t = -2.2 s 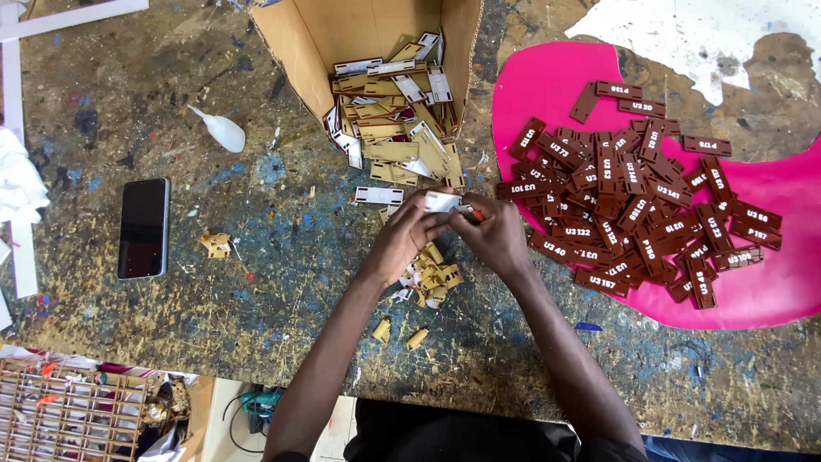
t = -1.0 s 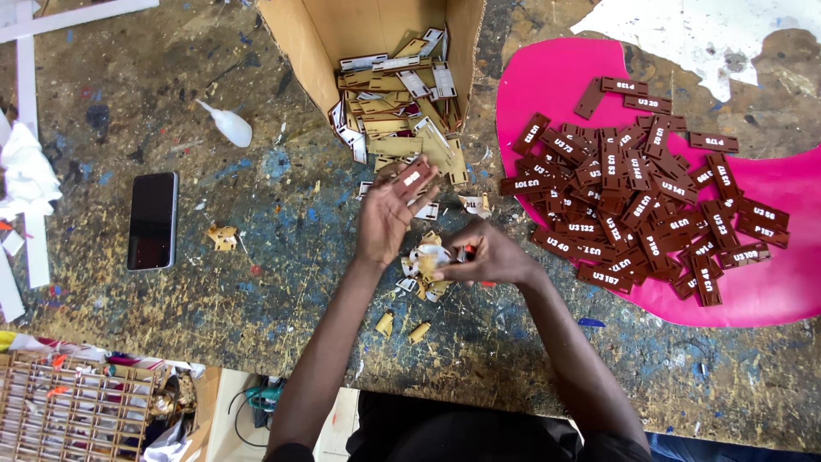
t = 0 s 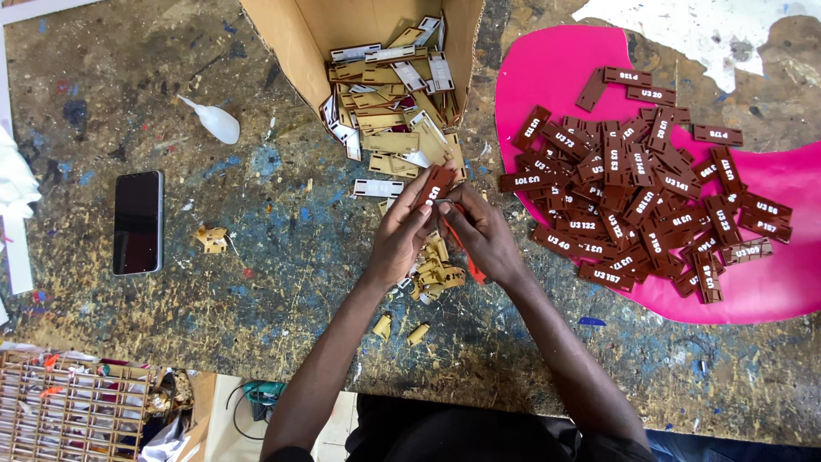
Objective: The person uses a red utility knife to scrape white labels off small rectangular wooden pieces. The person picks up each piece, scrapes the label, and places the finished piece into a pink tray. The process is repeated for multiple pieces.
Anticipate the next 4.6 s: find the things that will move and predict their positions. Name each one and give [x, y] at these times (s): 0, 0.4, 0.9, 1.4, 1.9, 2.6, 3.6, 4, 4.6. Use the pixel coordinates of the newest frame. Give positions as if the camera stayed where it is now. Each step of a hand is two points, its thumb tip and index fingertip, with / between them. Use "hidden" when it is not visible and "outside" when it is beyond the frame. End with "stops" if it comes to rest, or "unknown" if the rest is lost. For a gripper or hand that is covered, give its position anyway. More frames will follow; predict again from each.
red utility knife: [467, 253] [467, 253] [465, 256] [464, 259] [458, 257] [463, 257] [464, 257] [467, 254] [462, 222]
left hand: [426, 210]/[432, 167] [434, 209]/[437, 164] [435, 209]/[435, 165] [432, 208]/[434, 165] [433, 207]/[438, 165] [433, 207]/[439, 167] [437, 209]/[442, 169] [439, 215]/[440, 168] [445, 224]/[437, 165]

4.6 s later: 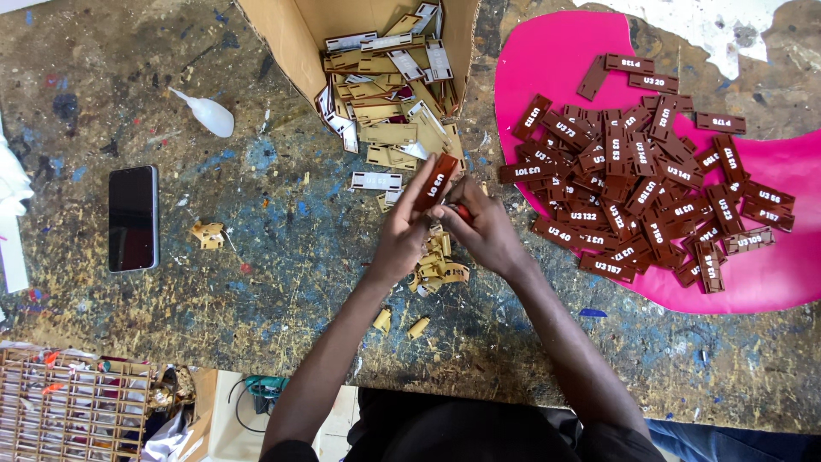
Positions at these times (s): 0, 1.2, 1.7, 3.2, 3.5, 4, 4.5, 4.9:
red utility knife: [462, 214] [614, 228] [515, 235] [477, 207] [476, 208] [476, 203] [477, 209] [477, 219]
brown tag marked U3 01: [436, 184] [580, 174] [575, 197] stops
brown tag marked U3 102: [404, 196] [404, 196] [404, 188] [427, 209] [429, 209] [432, 211] [442, 211] [433, 206]
white peel-off label: hidden [409, 199] [406, 183] [427, 207] [429, 207] [432, 208] [441, 211] [429, 213]
left hand: [444, 216]/[436, 156] [379, 176]/[382, 161] [408, 189]/[405, 174] [439, 205]/[440, 182] [439, 206]/[443, 186] [444, 209]/[446, 188] [441, 202]/[449, 184] [430, 195]/[445, 175]
right hand: [438, 211]/[447, 209] [583, 175]/[610, 192] [508, 173]/[508, 176] [458, 202]/[458, 203] [460, 201]/[459, 203] [460, 202]/[465, 212] [457, 195]/[468, 203] [451, 222]/[465, 214]

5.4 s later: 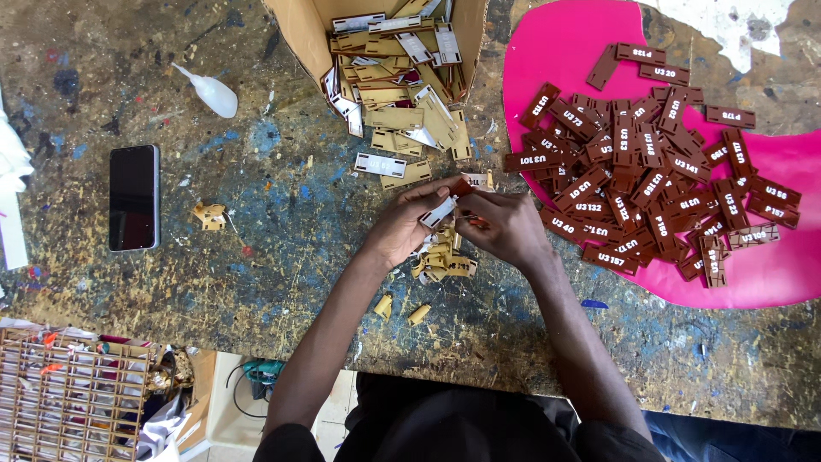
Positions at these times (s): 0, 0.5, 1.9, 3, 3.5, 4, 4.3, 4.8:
red utility knife: [476, 221] [477, 239] [483, 216] [475, 202] [473, 204] [484, 216] [477, 219] [486, 209]
brown tag marked U3 102: [445, 201] [445, 195] [423, 163] [447, 177] [450, 180] [448, 175] [455, 179] [460, 190]
left hand: [448, 191]/[461, 173] [442, 184]/[455, 161] [427, 188]/[421, 125] [449, 196]/[447, 144] [454, 202]/[449, 153] [454, 208]/[448, 142] [463, 216]/[461, 151] [455, 227]/[456, 167]
right hand: [459, 217]/[461, 214] [451, 241]/[456, 239] [454, 227]/[451, 213] [463, 195]/[458, 193] [461, 194]/[458, 193] [460, 200]/[462, 189] [454, 206]/[456, 197] [469, 199]/[471, 190]

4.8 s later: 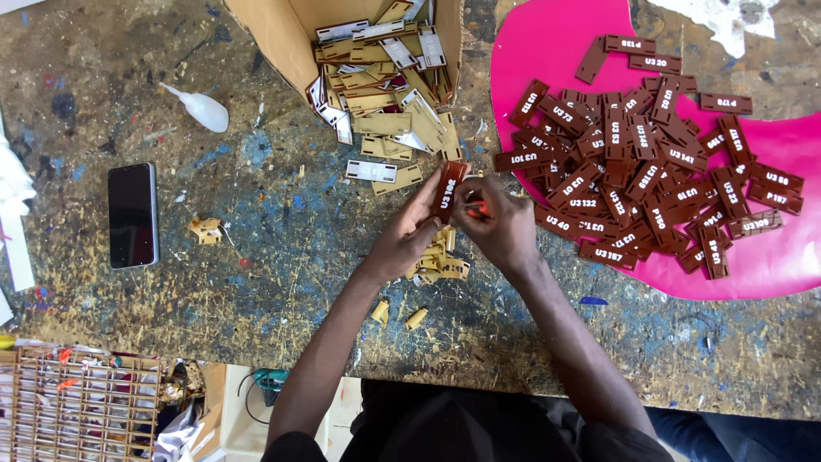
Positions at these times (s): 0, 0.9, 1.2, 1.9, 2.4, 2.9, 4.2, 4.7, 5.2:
red utility knife: [476, 209] [471, 232] [471, 232] [474, 235] [473, 235] [477, 238] [471, 240] stops
brown tag marked U3 102: [449, 191] [432, 188] [434, 188] [439, 188] stops
left hand: [445, 228]/[443, 169] [426, 193]/[431, 159] [429, 194]/[434, 161] [432, 195]/[439, 161] [435, 196]/[442, 161] stops

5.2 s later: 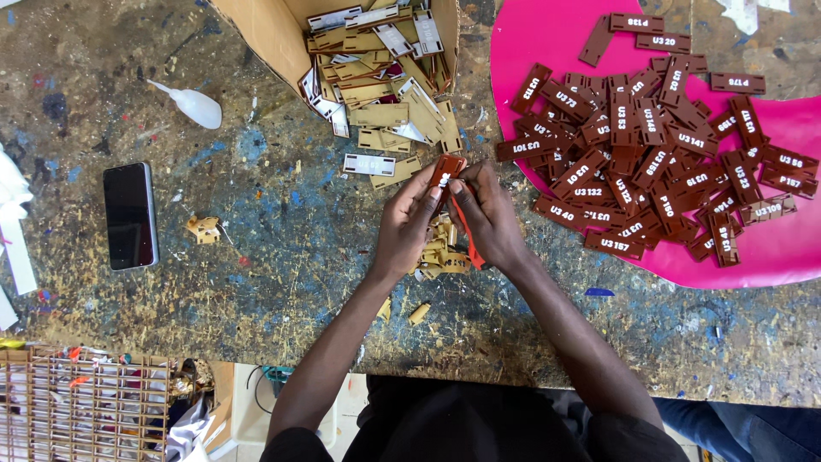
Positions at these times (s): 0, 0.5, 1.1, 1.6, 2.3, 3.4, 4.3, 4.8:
brown tag marked U3 102: [441, 182] [446, 183] [431, 174] [425, 174] [441, 184] stops
left hand: [440, 191]/[442, 154] [441, 196]/[445, 156] [428, 201]/[422, 156] [427, 188]/[421, 147] [432, 193]/[436, 161] [437, 198]/[439, 163] stops
right hand: [462, 185]/[458, 190] [461, 182]/[458, 189] [453, 197]/[456, 195] [455, 211]/[448, 199] [456, 187]/[450, 196] stops

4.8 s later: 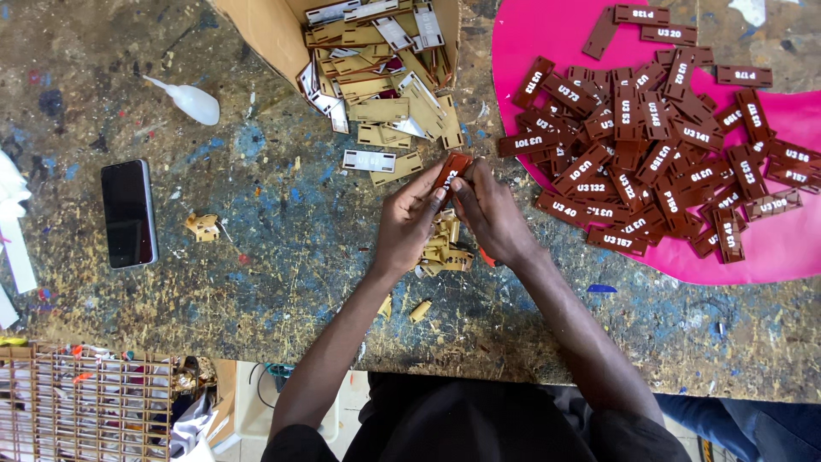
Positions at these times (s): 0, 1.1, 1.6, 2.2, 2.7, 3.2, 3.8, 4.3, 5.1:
red utility knife: [477, 236] [479, 234] [481, 235] [488, 231] [471, 254] [468, 239] [475, 192] stops
brown tag marked U3 102: [448, 180] [448, 177] [449, 176] [413, 153] [398, 201] [431, 168] [405, 167] [412, 169] [416, 174]
left hand: [444, 197]/[443, 160] [444, 197]/[444, 159] [440, 208]/[450, 159] [413, 178]/[405, 141] [402, 192]/[401, 199] [431, 186]/[437, 181] [420, 177]/[417, 165] [430, 182]/[431, 173] [435, 186]/[435, 182]
right hand: [460, 181]/[457, 194] [461, 180]/[460, 191] [461, 176]/[463, 184] [453, 207]/[454, 206] [440, 196]/[433, 200] [468, 172]/[460, 176] [462, 184]/[454, 176] [456, 178]/[455, 180] [462, 178]/[460, 190]

